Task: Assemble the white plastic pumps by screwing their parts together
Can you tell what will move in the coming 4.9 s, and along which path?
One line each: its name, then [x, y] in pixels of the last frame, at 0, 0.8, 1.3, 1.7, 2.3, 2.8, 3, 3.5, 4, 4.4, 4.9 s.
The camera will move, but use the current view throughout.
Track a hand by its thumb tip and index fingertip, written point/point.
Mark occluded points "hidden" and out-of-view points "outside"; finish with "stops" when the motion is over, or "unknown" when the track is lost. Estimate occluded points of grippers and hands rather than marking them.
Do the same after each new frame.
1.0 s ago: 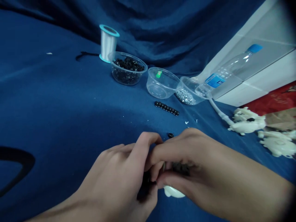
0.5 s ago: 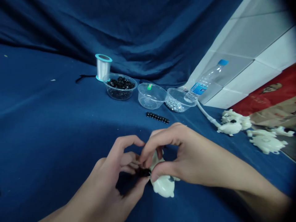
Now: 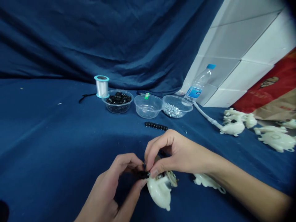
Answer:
white plastic pump with metal motor: [160, 187] [153, 191] [153, 186] [153, 186] [152, 186] stops
small black plastic fitting: [143, 175] [143, 167] [142, 163] [142, 163] [141, 163] [141, 163] [141, 163] [141, 163] stops
left hand: [140, 178]/[144, 166] [137, 170]/[147, 161] [138, 166]/[145, 161] [137, 167]/[145, 160] [136, 170]/[144, 161] [136, 169]/[146, 161] [136, 169]/[145, 161] stops
right hand: [148, 179]/[145, 172] [149, 175]/[147, 162] [146, 170]/[145, 158] [145, 169]/[144, 158] [144, 170]/[145, 161] [144, 168]/[144, 160] [144, 166]/[144, 160] [145, 167]/[143, 162] [144, 165]/[141, 164] [143, 167]/[141, 165] [145, 165]/[141, 163]

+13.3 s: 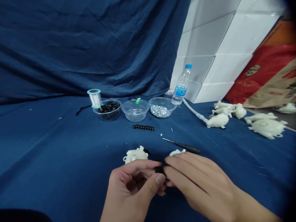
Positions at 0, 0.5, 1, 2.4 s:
small black plastic fitting: [160, 171] [160, 171] [160, 172] [166, 181]
left hand: [168, 172]/[163, 166] [162, 172]/[162, 166] [163, 175]/[164, 168] [159, 179]/[169, 176]
right hand: [183, 181]/[164, 174] [171, 176]/[165, 174] [172, 174]/[167, 178] [174, 181]/[169, 195]

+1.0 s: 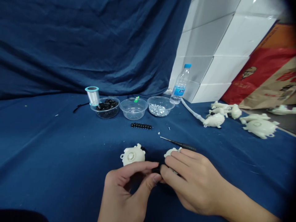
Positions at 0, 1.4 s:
small black plastic fitting: [157, 169] [163, 177]
left hand: [160, 172]/[161, 165] [156, 175]/[165, 173]
right hand: [168, 171]/[164, 175] [171, 178]/[165, 191]

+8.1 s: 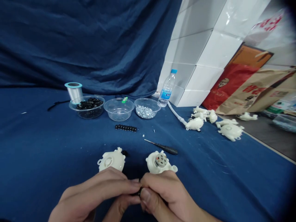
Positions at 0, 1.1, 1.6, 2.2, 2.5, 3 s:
small black plastic fitting: [139, 191] [138, 186] [139, 190] [134, 182] [136, 184] [136, 188]
right hand: [137, 189]/[147, 213] [137, 188]/[136, 199] [146, 186]/[144, 208] [140, 186]/[137, 196] [147, 184]/[140, 190] [144, 187]/[140, 205]

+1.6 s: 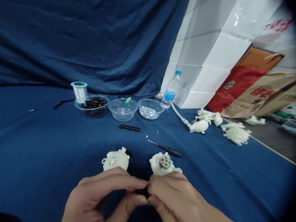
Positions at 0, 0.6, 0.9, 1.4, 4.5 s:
small black plastic fitting: [144, 192] [140, 183] [141, 185] [141, 189] [145, 189]
right hand: [152, 187]/[149, 210] [145, 188]/[142, 198] [153, 186]/[145, 191] [149, 188]/[144, 206] [150, 190]/[146, 193]

